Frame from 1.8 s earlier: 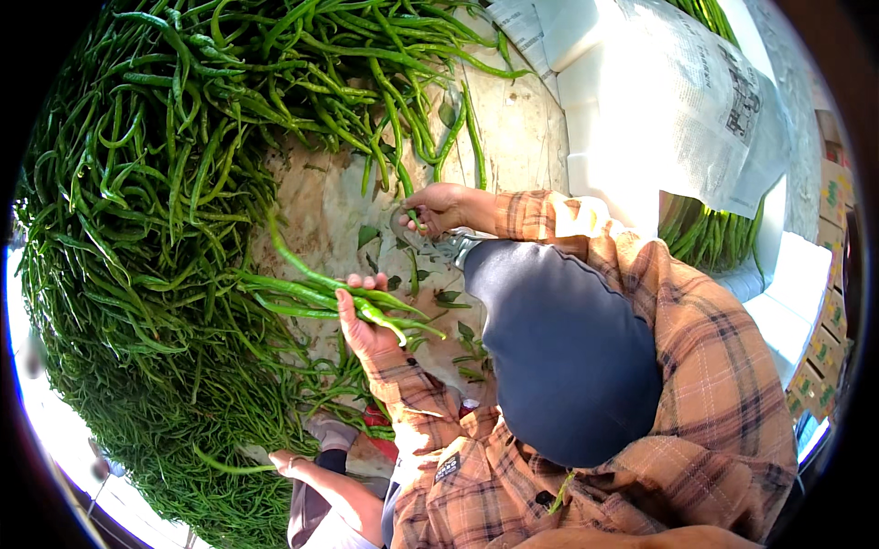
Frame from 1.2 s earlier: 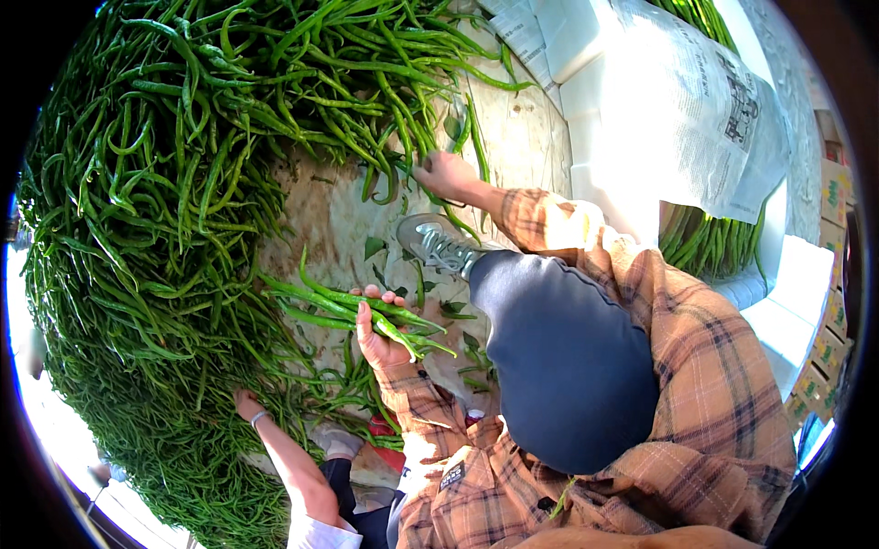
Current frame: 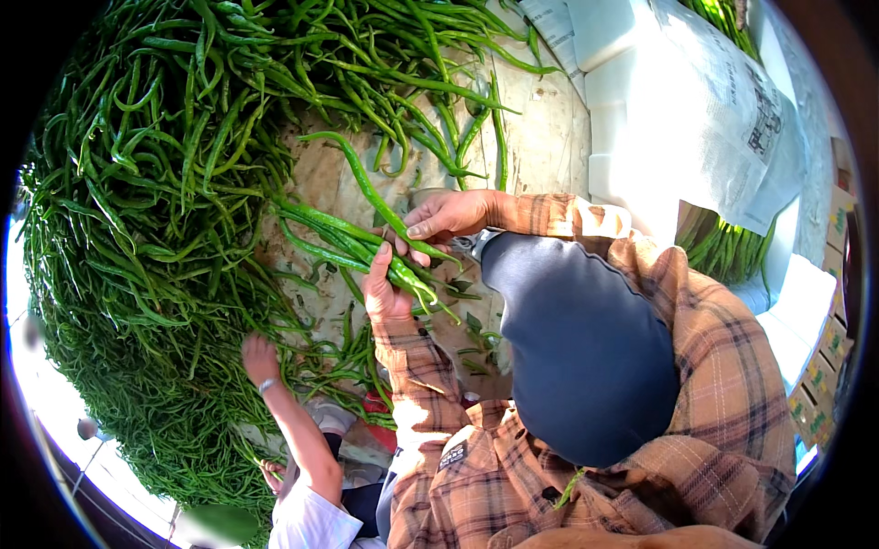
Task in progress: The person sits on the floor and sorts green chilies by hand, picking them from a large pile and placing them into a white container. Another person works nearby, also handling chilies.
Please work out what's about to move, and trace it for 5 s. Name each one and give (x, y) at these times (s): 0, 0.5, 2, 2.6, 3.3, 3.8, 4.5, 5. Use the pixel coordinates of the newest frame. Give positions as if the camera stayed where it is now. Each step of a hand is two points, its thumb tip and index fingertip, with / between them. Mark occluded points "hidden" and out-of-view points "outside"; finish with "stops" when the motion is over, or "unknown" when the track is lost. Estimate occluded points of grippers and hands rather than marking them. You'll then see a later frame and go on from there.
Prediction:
bunch of green chilies: (364, 251) (359, 257) (351, 247) (352, 257) (349, 288) (352, 285) (353, 286) (359, 281)
long wavy green chili: (374, 196) (365, 238) hidden hidden hidden hidden hidden hidden
thick green chili: hidden hidden (379, 130) (360, 246) hidden hidden hidden hidden
curved green chili: hidden hidden hidden hidden hidden hidden (400, 110) (342, 126)
left hand: (380, 255)/(382, 239) (370, 263)/(388, 252) (370, 252)/(377, 240) (370, 251)/(378, 235) (344, 279)/(357, 268) (342, 284)/(360, 274) (345, 280)/(364, 270) (359, 282)/(377, 272)
right hand: (407, 235)/(404, 255) (401, 217)/(411, 240) (406, 154)/(398, 198) (403, 247)/(374, 228) (465, 116)/(462, 120) (485, 124)/(476, 111) (463, 77)/(456, 58) (413, 102)/(417, 91)

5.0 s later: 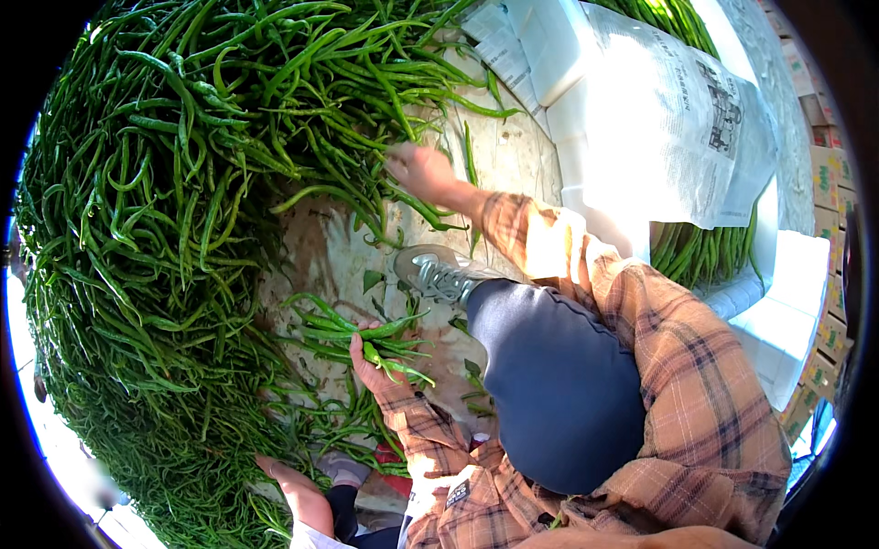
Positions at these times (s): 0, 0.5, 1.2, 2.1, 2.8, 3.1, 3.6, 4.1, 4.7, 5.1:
bunch of green chilies: (357, 339) (360, 338) (364, 339) (374, 334) (403, 327) (404, 319) (365, 316) (374, 329) (363, 340) (356, 340)
long pale green chili: hidden hidden (442, 166) (384, 276) (396, 315) (396, 307) (342, 304) (347, 316) (335, 332) (333, 333)
slender green chili: hidden hidden hidden hidden hidden hidden hidden (458, 129) (462, 156) (452, 127)
left hand: (357, 339)/(374, 328) (360, 333)/(378, 323) (366, 339)/(384, 327) (367, 336)/(374, 314) (390, 320)/(400, 304) (386, 310)/(398, 296) (367, 321)/(378, 301) (368, 335)/(376, 311) (357, 348)/(364, 321) (356, 347)/(364, 323)
right hand: (391, 163)/(394, 152) (398, 132)/(406, 119) (450, 179)/(448, 179) (388, 231)/(364, 225) (389, 313)/(378, 308) (387, 306)/(386, 299) (390, 221)/(380, 209) (476, 146)/(476, 145) (478, 178)/(489, 179) (456, 175)/(464, 175)

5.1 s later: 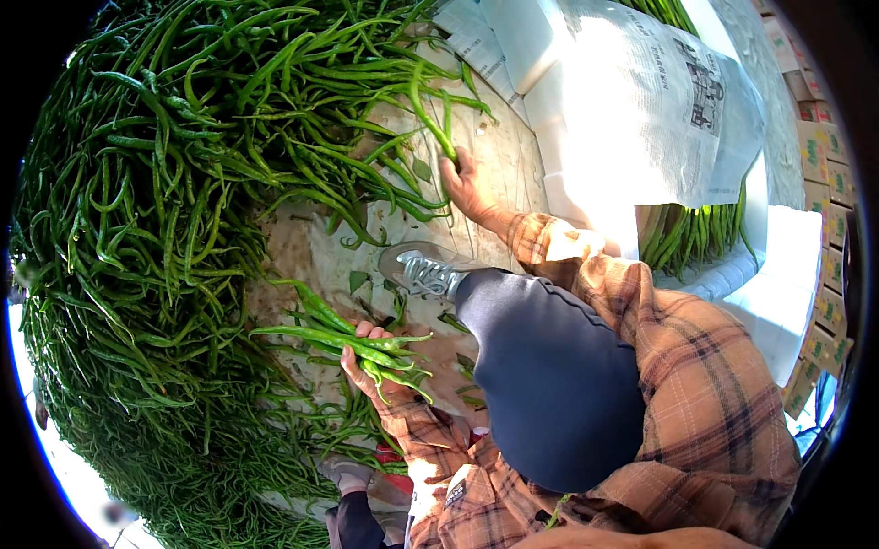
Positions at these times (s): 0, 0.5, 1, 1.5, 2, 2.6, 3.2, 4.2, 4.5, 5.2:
bunch of green chilies: (346, 342) (349, 338) (348, 331) (349, 332) (357, 326) (353, 332) stops
long pale green chili: (323, 336) (326, 334) (327, 327) (328, 326) (333, 320) (329, 327) stops
slender green chili: (430, 121) (336, 124) (340, 220) hidden hidden hidden hidden hidden hidden hidden
small handful of green chilies: hidden hidden hidden hidden (379, 128) (377, 156) (398, 86) (397, 123) (385, 93) (372, 156)
left hand: (347, 349)/(353, 324) (349, 349)/(359, 324) (350, 340)/(361, 317) (352, 341)/(363, 322) (356, 336)/(368, 311) (353, 343)/(363, 319) stops
right hand: (437, 168)/(445, 168) (361, 147)/(360, 115) (386, 201)/(374, 187) (370, 93)/(365, 78) (397, 156)/(397, 144) (394, 162)/(405, 151) (415, 120)/(401, 106) (436, 118)/(412, 109) (428, 98)/(410, 80) (415, 172)/(408, 157)

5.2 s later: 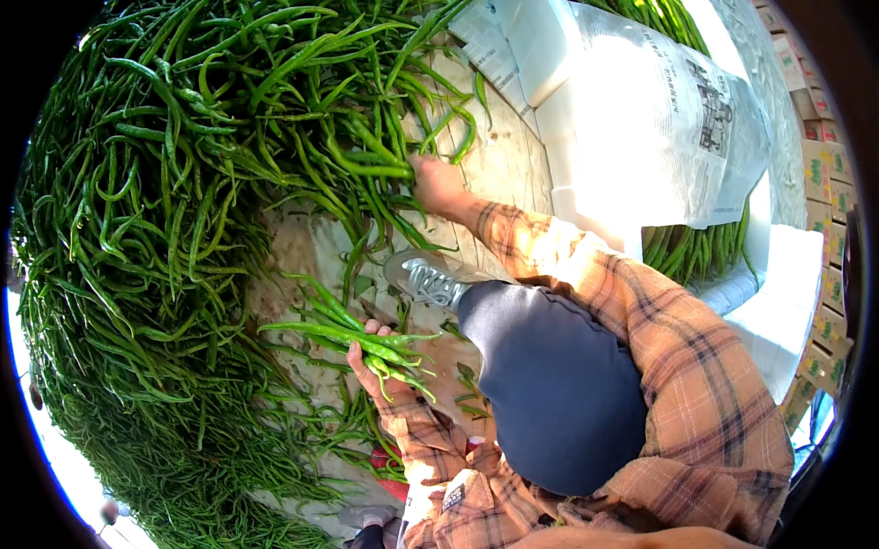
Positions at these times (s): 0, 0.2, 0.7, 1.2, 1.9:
small handful of green chilies: (378, 162) (379, 173) (450, 129) (437, 107) (361, 152)
left hand: (354, 346)/(364, 326) (354, 345)/(362, 322) (359, 347)/(366, 322) (371, 343)/(374, 316) (372, 342)/(374, 317)
right hand: (420, 180)/(413, 165) (418, 188)/(419, 176) (447, 156)/(429, 156) (417, 153)/(417, 149) (402, 148)/(384, 133)

